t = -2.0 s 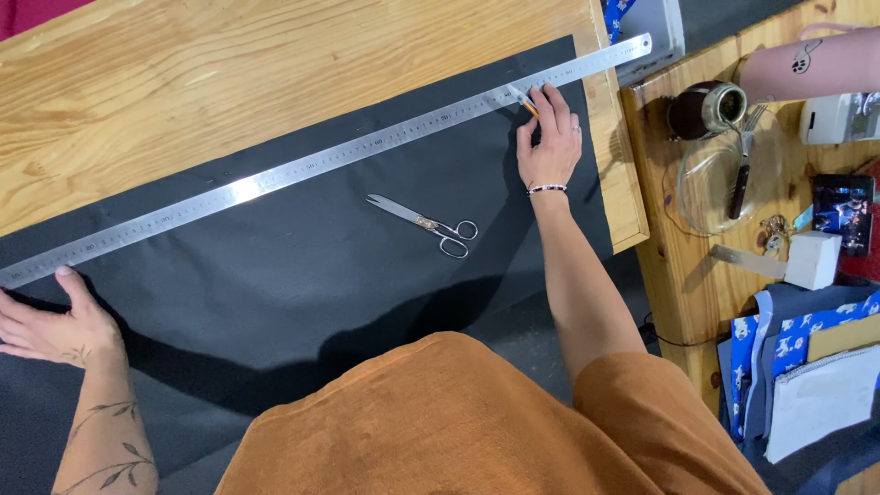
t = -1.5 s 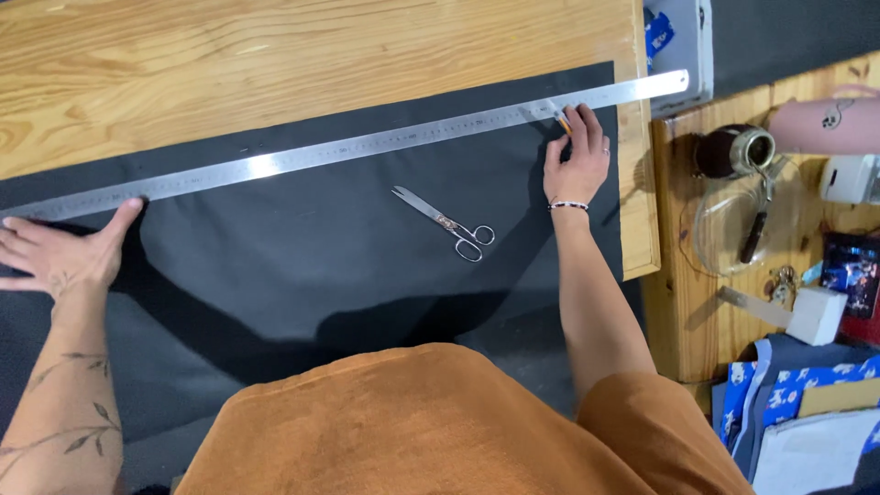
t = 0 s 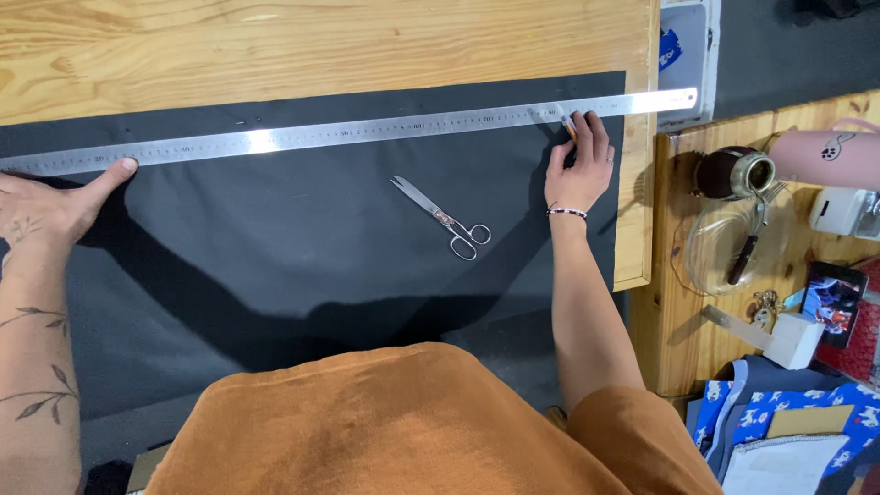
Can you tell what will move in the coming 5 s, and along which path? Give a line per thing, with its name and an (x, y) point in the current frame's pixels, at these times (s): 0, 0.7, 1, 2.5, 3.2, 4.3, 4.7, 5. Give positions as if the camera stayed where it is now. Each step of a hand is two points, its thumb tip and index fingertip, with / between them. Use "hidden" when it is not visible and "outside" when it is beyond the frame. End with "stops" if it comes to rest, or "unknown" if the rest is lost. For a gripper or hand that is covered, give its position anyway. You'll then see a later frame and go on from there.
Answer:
long steel ruler: (323, 135) (389, 128) (370, 128) (286, 153) (314, 155) (290, 140) (203, 143) (256, 139)
orange pen: (569, 131) (566, 131) (561, 126) outside outside outside (18, 98) (299, 90)
right hand: (574, 145)/(576, 115) (570, 143)/(575, 112) (569, 142)/(569, 109) outside outside outside (10, 127)/(32, 125) (294, 112)/(296, 119)

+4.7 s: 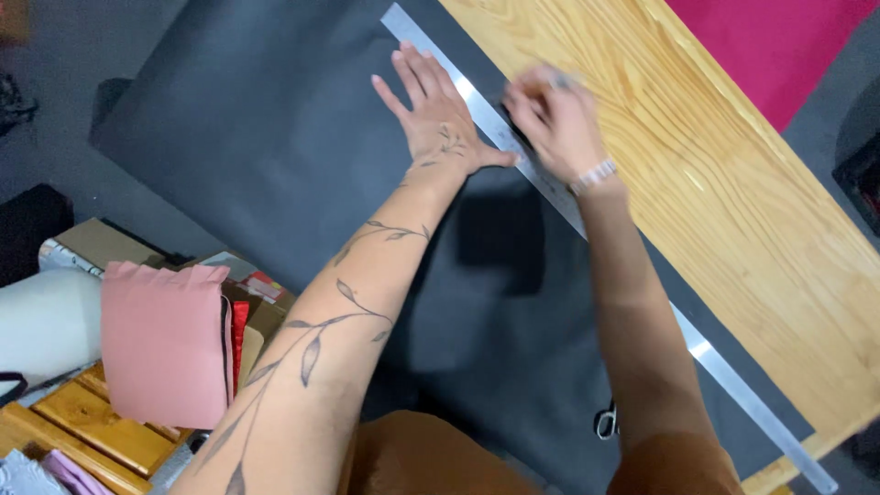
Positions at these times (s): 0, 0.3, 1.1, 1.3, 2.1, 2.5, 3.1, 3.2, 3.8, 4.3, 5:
long steel ruler: (567, 209) (599, 244) (604, 260) (587, 243) (631, 280) (623, 279) (626, 280) (622, 277) stops
orange pen: (539, 87) (684, 270) (511, 82) (655, 260) (732, 381) (736, 371) (749, 373) (777, 379) (720, 312) (792, 424) (736, 348)
left hand: (518, 163)/(426, 53) (516, 170)/(424, 56) (485, 142)/(416, 58) (515, 173)/(418, 57) (506, 170)/(417, 59) (525, 183)/(483, 111) (653, 409)/(716, 377) (652, 412)/(712, 374) (655, 403)/(696, 370) (647, 406)/(702, 370) (637, 403)/(674, 364)
right hand: (511, 94)/(512, 99) (659, 273)/(651, 275) (503, 101)/(500, 92) (626, 250)/(620, 244) (721, 391)/(711, 391) (723, 381)/(715, 388) (736, 385)/(720, 391) (766, 386)/(735, 386) (706, 308)/(710, 310) (780, 413)/(777, 411) (731, 355)/(732, 355)

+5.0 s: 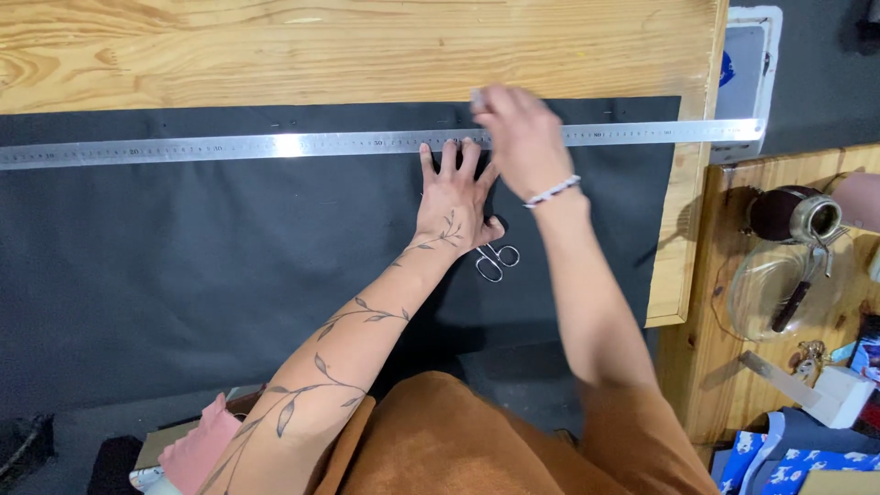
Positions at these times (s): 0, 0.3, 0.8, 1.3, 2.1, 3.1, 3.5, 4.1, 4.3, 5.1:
long steel ruler: (360, 143) (352, 143) (361, 142) (391, 144) (447, 141) (435, 142) (432, 143) (429, 149) (396, 151) (344, 94)
orange pen: (480, 104) (378, 108) (626, 102) (698, 138) (723, 116) (737, 112) (733, 112) (798, 134) (596, 150) (576, 69)
large black fabric sheet: (303, 247) (303, 247) (303, 247) (303, 247) (303, 247) (303, 247) (303, 247) (303, 247) (303, 247) (286, 226)
left hand: (494, 221)/(490, 161) (497, 214)/(490, 155) (492, 216)/(505, 146) (495, 215)/(506, 147) (635, 211)/(657, 142) (623, 218)/(647, 148) (624, 221)/(647, 150) (608, 230)/(631, 171) (469, 260)/(481, 235) (207, 319)/(117, 336)
right hand: (484, 114)/(483, 112) (375, 112)/(370, 114) (604, 109)/(604, 111) (709, 125)/(698, 133) (732, 115)/(710, 118) (735, 106)/(734, 107) (742, 118)/(719, 112) (769, 136)/(762, 131) (609, 164)/(607, 152) (553, 86)/(560, 75)

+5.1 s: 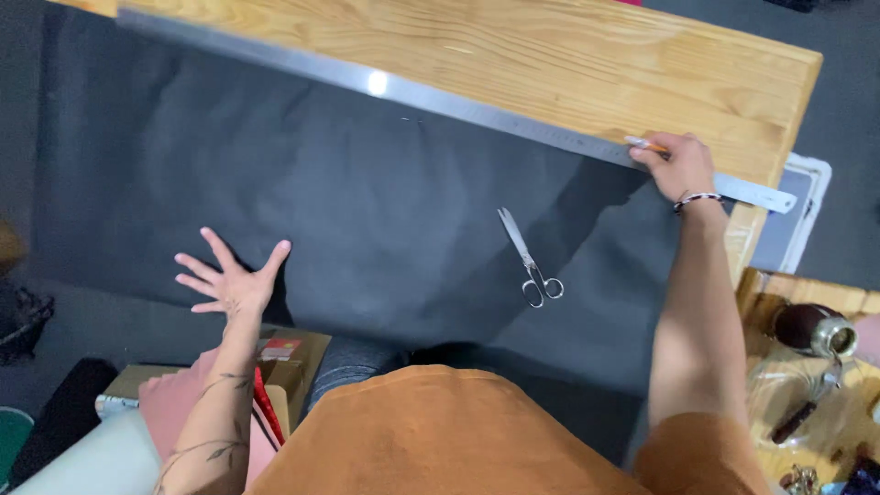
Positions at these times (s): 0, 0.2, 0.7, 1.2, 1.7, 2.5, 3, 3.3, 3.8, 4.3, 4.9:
long steel ruler: (454, 107) (513, 86) (531, 82) (692, 202) stops
orange pen: (652, 147) (658, 129) (649, 128) (554, 169) (598, 244) (641, 287) stops
metal scissors: (528, 261) (528, 261) (528, 261) (528, 261) (528, 261) (528, 261) (516, 298) (599, 310) (621, 305) stops
large black fabric sheet: (344, 206) (339, 217) (334, 205) (312, 174) (325, 146) (320, 161) (357, 214) (353, 216) (372, 244) (387, 253) (385, 253)
small sewing pin: hidden hidden hidden (653, 245) hidden hidden hidden hidden hidden (586, 374) (560, 355)
left hand: (286, 244)/(207, 232) (285, 238)/(197, 220) (274, 218)/(189, 187) (272, 192)/(190, 157) (315, 138)/(249, 64) (389, 279)/(358, 228) (394, 295)/(344, 260) (359, 263)/(309, 231) (557, 342)/(560, 308) (572, 365)/(562, 304) (560, 384)/(547, 331)
right hand: (631, 153)/(639, 147) (641, 135)/(656, 145) (614, 147)/(636, 134) (531, 179)/(549, 172) (569, 248)/(594, 246) (595, 289)/(616, 277) (531, 338)/(534, 323) (606, 347)/(614, 346) (568, 338)/(584, 331) (582, 361)/(579, 354) (555, 351)/(558, 349)

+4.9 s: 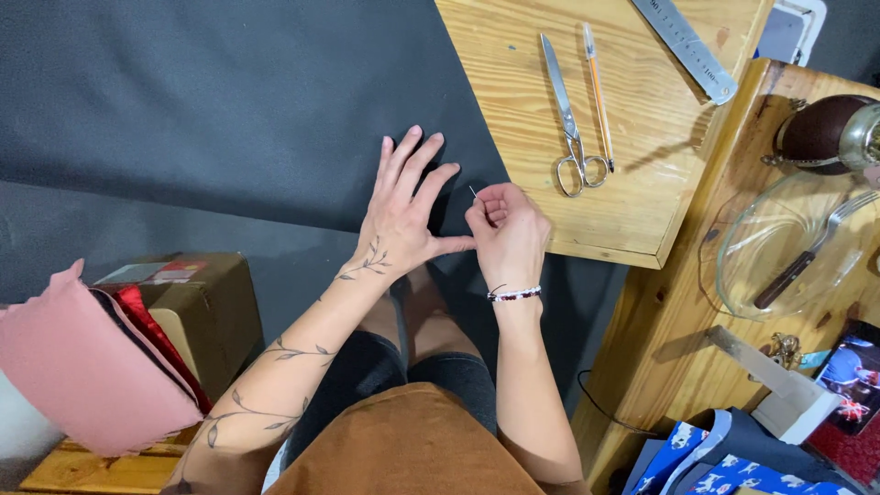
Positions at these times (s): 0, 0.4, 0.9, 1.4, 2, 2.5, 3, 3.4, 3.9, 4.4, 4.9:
large black fabric sheet: (247, 103) (249, 94) (226, 86) (147, 70) (115, 19) outside outside outside outside outside outside
small sewing pin: (473, 193) (465, 186) (453, 176) (453, 176) (453, 176) (453, 176) (453, 176) hidden hidden hidden hidden
small sewing pin: outside outside outside outside (396, 48) (389, 33) (382, 19) hidden hidden hidden hidden
left hand: (482, 247)/(458, 166) (472, 239)/(454, 167) (469, 236)/(458, 185) (352, 81)/(357, 55) (358, 31)/outside (371, 49)/(361, 1) (371, 61)/(366, 18) (388, 155)/(389, 115) outside outside outside
right hand: (476, 205)/(480, 202) (472, 194)/(475, 192) (482, 187)/(505, 189) (406, 37)/(420, 16) (411, 69)/(410, 60) (407, 53)/(407, 49) (392, 36)/(424, 29) outside outside outside outside

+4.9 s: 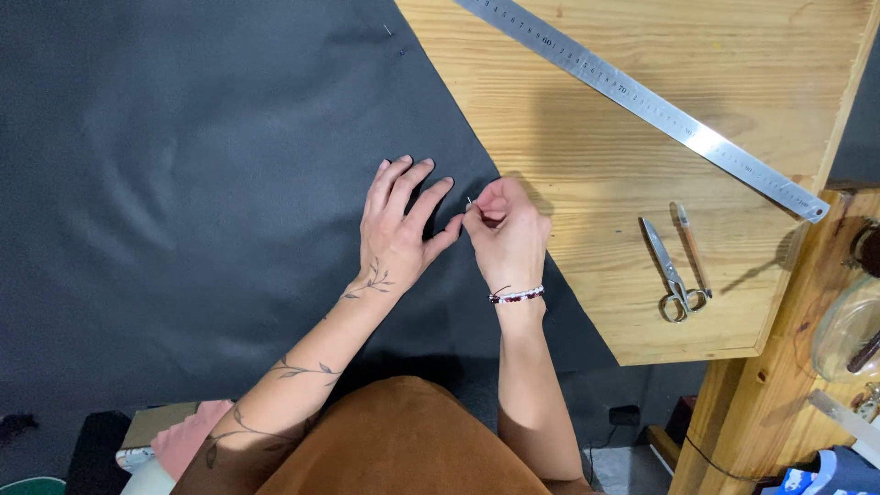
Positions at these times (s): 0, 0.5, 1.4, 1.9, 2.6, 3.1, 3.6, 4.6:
large black fabric sheet: (247, 193) (242, 192) (204, 202) (185, 205) (177, 211) (176, 203) (172, 179) (331, 239)
small sewing pin: (388, 29) (388, 29) (388, 29) (420, 147) (410, 160) (407, 150) (400, 125) hidden
left hand: (461, 213)/(449, 181) (454, 217)/(451, 189) (420, 210)/(426, 171) (408, 156)/(400, 112) (401, 158)/(391, 121) (400, 162)/(389, 125) (401, 173)/(395, 129) (452, 259)/(436, 197)
right hand: (472, 210)/(478, 209) (463, 199)/(490, 213) (440, 127)/(448, 113) (437, 166)/(443, 145) (425, 158)/(421, 150) (417, 152)/(425, 167) (427, 137)/(448, 161) (803, 407)/(832, 430)

